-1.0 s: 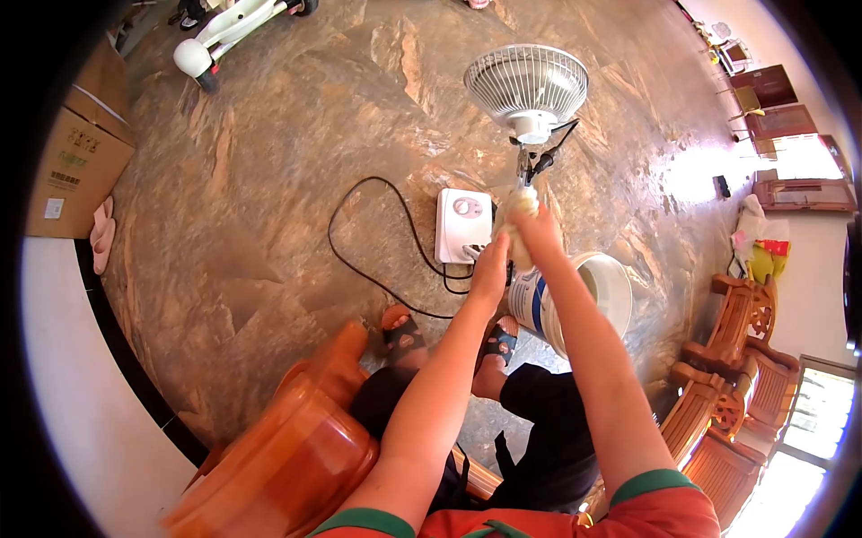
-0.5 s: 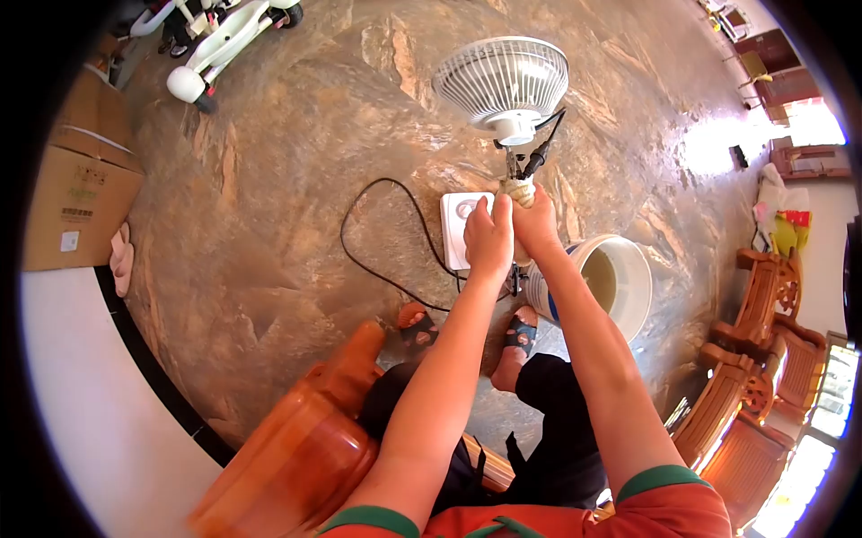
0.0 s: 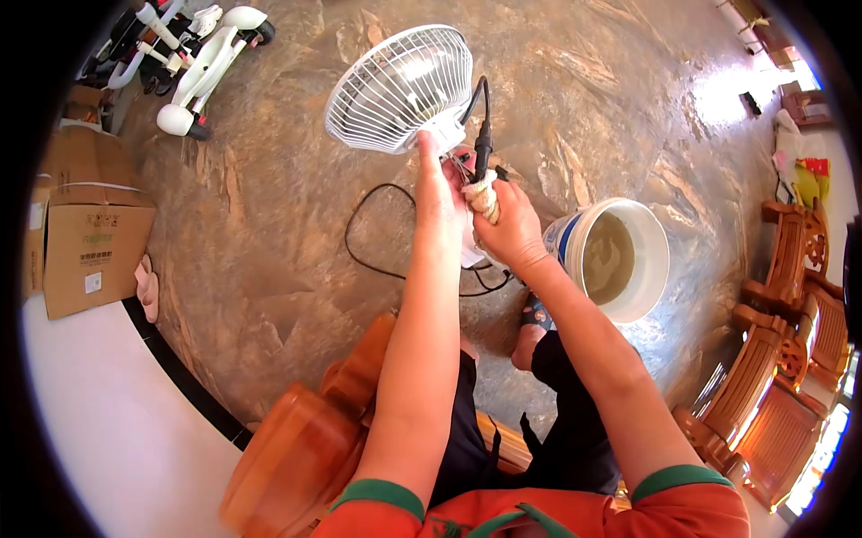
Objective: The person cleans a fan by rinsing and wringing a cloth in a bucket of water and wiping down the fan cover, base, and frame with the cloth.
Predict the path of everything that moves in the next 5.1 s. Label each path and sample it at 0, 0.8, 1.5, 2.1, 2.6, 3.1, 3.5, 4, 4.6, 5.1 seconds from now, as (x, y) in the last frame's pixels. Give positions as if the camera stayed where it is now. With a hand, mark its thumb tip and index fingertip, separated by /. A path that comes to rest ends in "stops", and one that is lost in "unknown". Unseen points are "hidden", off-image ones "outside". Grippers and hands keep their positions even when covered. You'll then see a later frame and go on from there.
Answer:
white desk fan with jointed arm: (443, 134) (462, 146) (461, 144) (436, 141) (456, 140) (431, 114) (455, 135) (465, 140) (467, 142) (460, 144)
pale yellow cloth: (482, 199) (505, 247) (590, 214) (482, 158) (501, 158) (443, 144) (509, 92) (530, 232) (518, 254) (525, 262)
left hand: (416, 136)/(455, 145) (421, 140)/(484, 165) (411, 139)/(476, 147) (410, 144)/(479, 123) (411, 147)/(477, 128) (402, 150)/(466, 118) (402, 151)/(471, 144) (396, 153)/(477, 140) (434, 146)/(479, 148) (519, 200)/(509, 191)
right hand: (478, 216)/(491, 188) (498, 264)/(514, 236) (585, 219)/(600, 190) (478, 153)/(487, 92) (491, 151)/(509, 83) (426, 180)/(423, 115) (508, 48)/(531, 37) (563, 233)/(544, 197) (532, 272)/(537, 249) (530, 288)/(534, 255)

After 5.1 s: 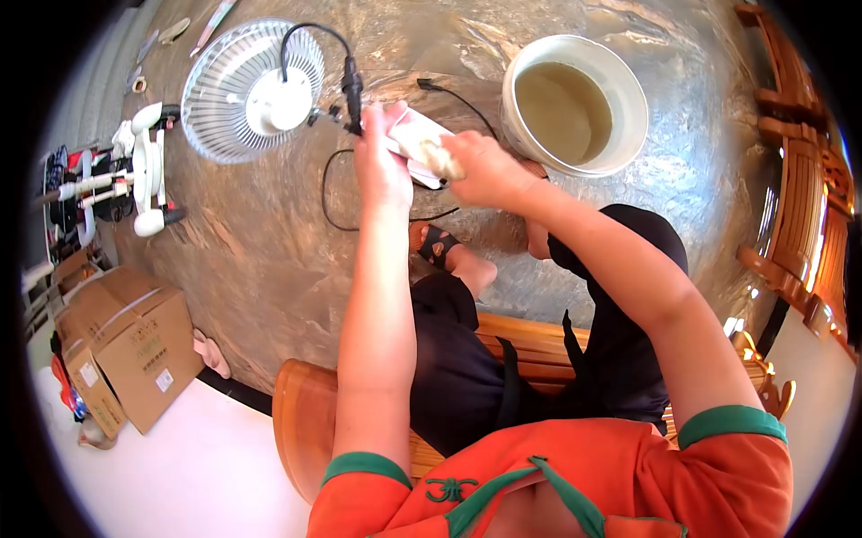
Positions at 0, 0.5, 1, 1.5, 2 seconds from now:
white desk fan with jointed arm: (288, 108) (283, 111) (275, 117) stops
pale yellow cloth: (436, 156) (486, 160) (512, 142) (498, 140) (491, 141)
left hand: (366, 110)/(376, 104) (453, 150)/(453, 143) (452, 198)/(446, 160) (478, 175)/(473, 153) (473, 153)/(472, 125)
right hand: (456, 178)/(443, 144) (514, 184)/(512, 175) (534, 164)/(530, 158) (519, 160)/(518, 155) (515, 164)/(514, 150)

